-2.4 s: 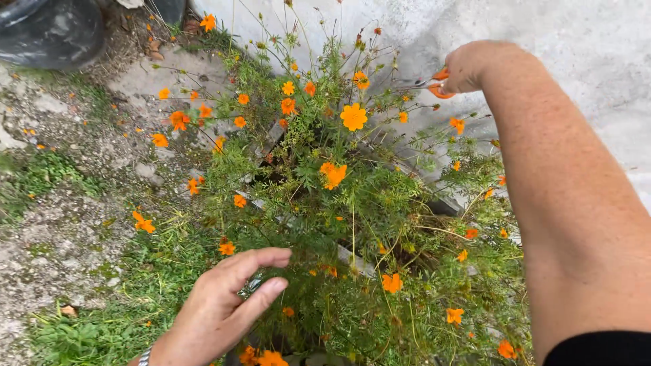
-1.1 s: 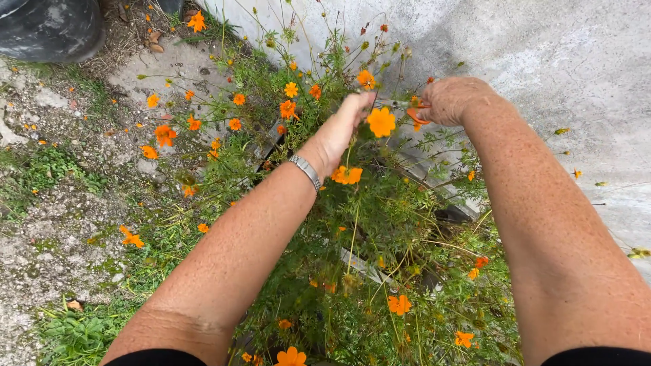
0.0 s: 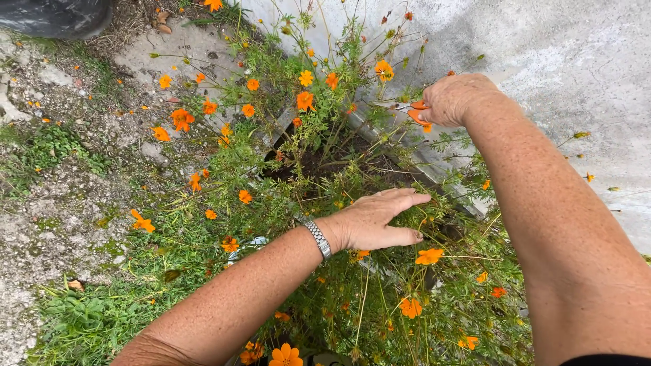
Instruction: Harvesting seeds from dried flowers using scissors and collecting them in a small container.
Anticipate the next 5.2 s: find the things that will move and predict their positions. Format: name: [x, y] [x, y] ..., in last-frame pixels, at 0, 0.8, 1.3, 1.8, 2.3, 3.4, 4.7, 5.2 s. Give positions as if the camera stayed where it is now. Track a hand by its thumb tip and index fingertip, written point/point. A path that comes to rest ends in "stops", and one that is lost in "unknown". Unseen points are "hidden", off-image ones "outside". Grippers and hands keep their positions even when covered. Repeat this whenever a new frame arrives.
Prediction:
orange-handled scissors: [409, 108] [405, 110] [422, 106] [411, 110] [391, 97] [373, 95] [481, 207] [460, 252]
left hand: [421, 238]/[424, 196] [428, 243]/[432, 201] [425, 243]/[431, 202] [424, 245]/[428, 204] [426, 245]/[428, 204] [424, 249]/[429, 210] [325, 178]/[318, 136] [301, 202]/[299, 164]
right hand: [422, 117]/[436, 112] [416, 117]/[424, 106] [421, 114]/[447, 105] [420, 114]/[436, 127] [397, 103]/[409, 117] [373, 101]/[382, 122] [481, 235]/[471, 238] [453, 269]/[432, 274]

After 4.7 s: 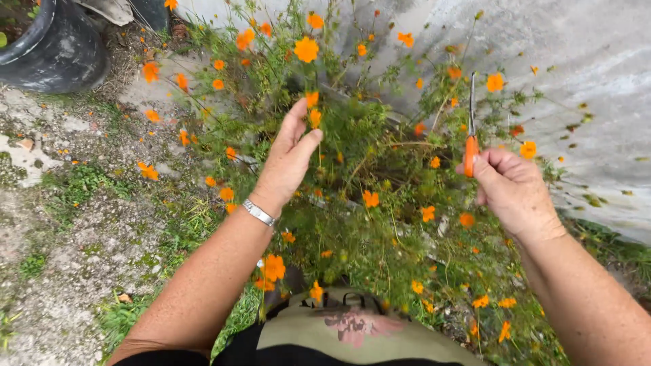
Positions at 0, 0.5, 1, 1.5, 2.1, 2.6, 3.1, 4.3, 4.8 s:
orange-handled scissors: [471, 136] [457, 178] [472, 211] [425, 261] [432, 270] [441, 278] [439, 285] [463, 329] [430, 304]
left hand: [318, 136]/[305, 100] [299, 156]/[291, 126] [338, 202]/[350, 189] [393, 254]/[397, 217] [400, 267]/[403, 254] [398, 268]/[393, 257] [407, 273]/[402, 261] [442, 285]/[465, 277] [433, 285]/[445, 284]
right hand: [476, 162]/[467, 169] [453, 194]/[435, 206] [463, 236]/[450, 247] [433, 288]/[433, 295] [436, 295]/[439, 300] [444, 303]/[447, 312] [443, 312]/[446, 321] [461, 351]/[460, 356] [427, 325]/[433, 330]

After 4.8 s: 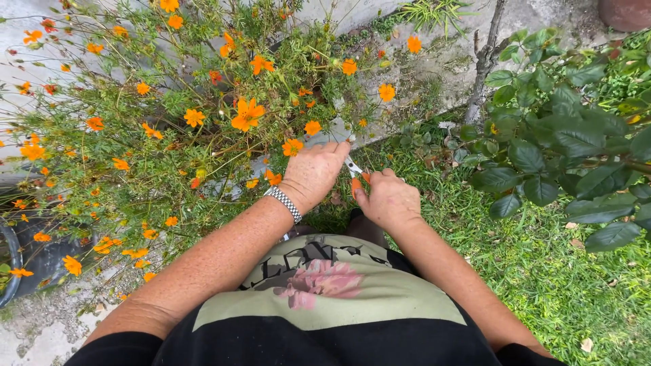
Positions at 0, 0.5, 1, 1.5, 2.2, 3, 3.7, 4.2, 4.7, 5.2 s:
orange-handled scissors: [354, 171] [345, 153] [340, 141] [354, 166] [354, 168] [408, 90] outside outside outside outside
left hand: [333, 155]/[345, 146] [333, 158]/[346, 147] [341, 158]/[353, 150] [290, 206]/[310, 199] [91, 81]/[8, 27] [144, 115]/[140, 88] [146, 91]/[146, 70] outside outside outside
right hand: [359, 191]/[376, 189] [346, 171]/[362, 169] [351, 170]/[361, 171] [362, 185]/[373, 191] [363, 188]/[374, 190] [412, 116]/[414, 128] outside outside outside outside

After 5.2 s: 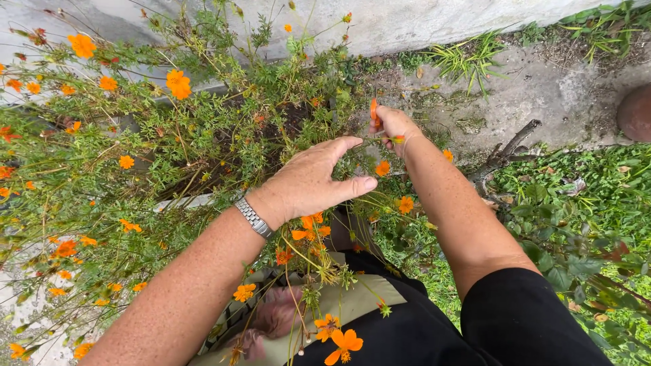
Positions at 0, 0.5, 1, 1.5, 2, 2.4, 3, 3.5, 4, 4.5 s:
orange-handled scissors: [373, 106] [377, 98] [387, 46] [361, 41] [375, 40] [355, 79] [358, 68] [356, 63] [339, 76] [342, 62]
left hand: [375, 180]/[355, 142] [371, 181]/[351, 146] [360, 190]/[348, 152] [357, 187]/[345, 151] [356, 215]/[352, 164] [362, 224]/[352, 166] [360, 226]/[354, 170] [358, 231]/[352, 172] [360, 229]/[354, 172] [361, 229]/[349, 179]
right hand: [378, 108]/[371, 122] [378, 101]/[377, 109] [393, 47]/[406, 64] [366, 44]/[375, 59] [367, 41]/[374, 69] [355, 71]/[356, 99] [357, 67]/[359, 87] [356, 63]/[360, 82] [336, 76]/[339, 98] [343, 64]/[340, 81]

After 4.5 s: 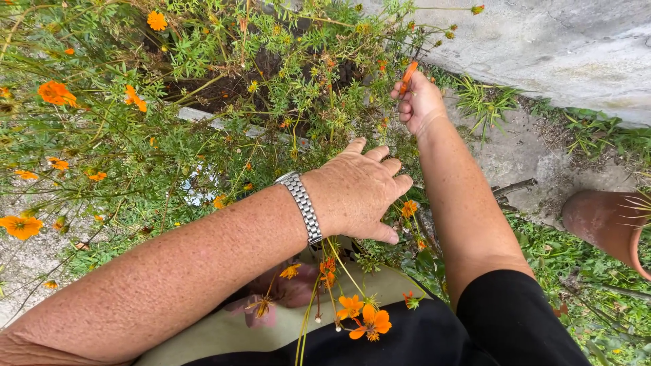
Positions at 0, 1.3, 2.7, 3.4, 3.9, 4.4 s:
orange-handled scissors: [412, 67] outside outside outside outside outside
left hand: [390, 238]/[396, 185] [412, 227]/[411, 172] [415, 210]/[398, 161] [418, 206]/[405, 156] [421, 208]/[408, 156] [424, 206]/[409, 157]
right hand: [412, 69]/[401, 84] outside [454, 2]/[472, 1] [437, 15]/[431, 4] outside outside

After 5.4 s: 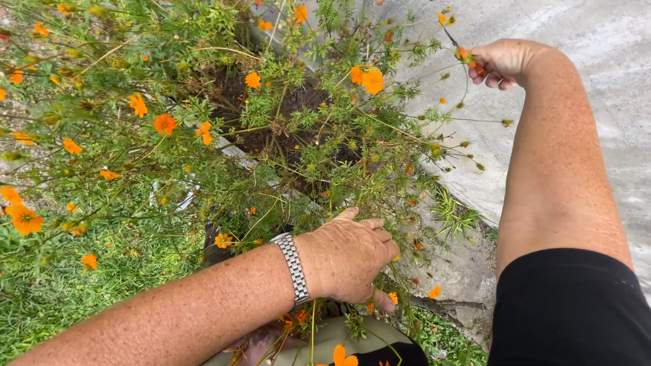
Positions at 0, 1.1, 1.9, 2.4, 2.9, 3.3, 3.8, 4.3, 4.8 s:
orange-handled scissors: [460, 51] [460, 48] [357, 44] [343, 43] [355, 27] [342, 42] [338, 55] [346, 50] [344, 44]
left hand: [386, 313]/[382, 259] [288, 258]/[294, 192] [20, 351]/[38, 279] [9, 365]/[24, 287] [11, 364]/[25, 287] outside/[18, 288] outside/[19, 289] outside/[24, 290] outside/[20, 291]
right hand: [472, 61]/[475, 80] [464, 75]/[469, 91] [368, 50]/[391, 57] [342, 51]/[371, 37] [356, 36]/[395, 43] [345, 54]/[379, 55] [346, 63]/[366, 70] [348, 62]/[373, 39] [346, 54]/[371, 26]

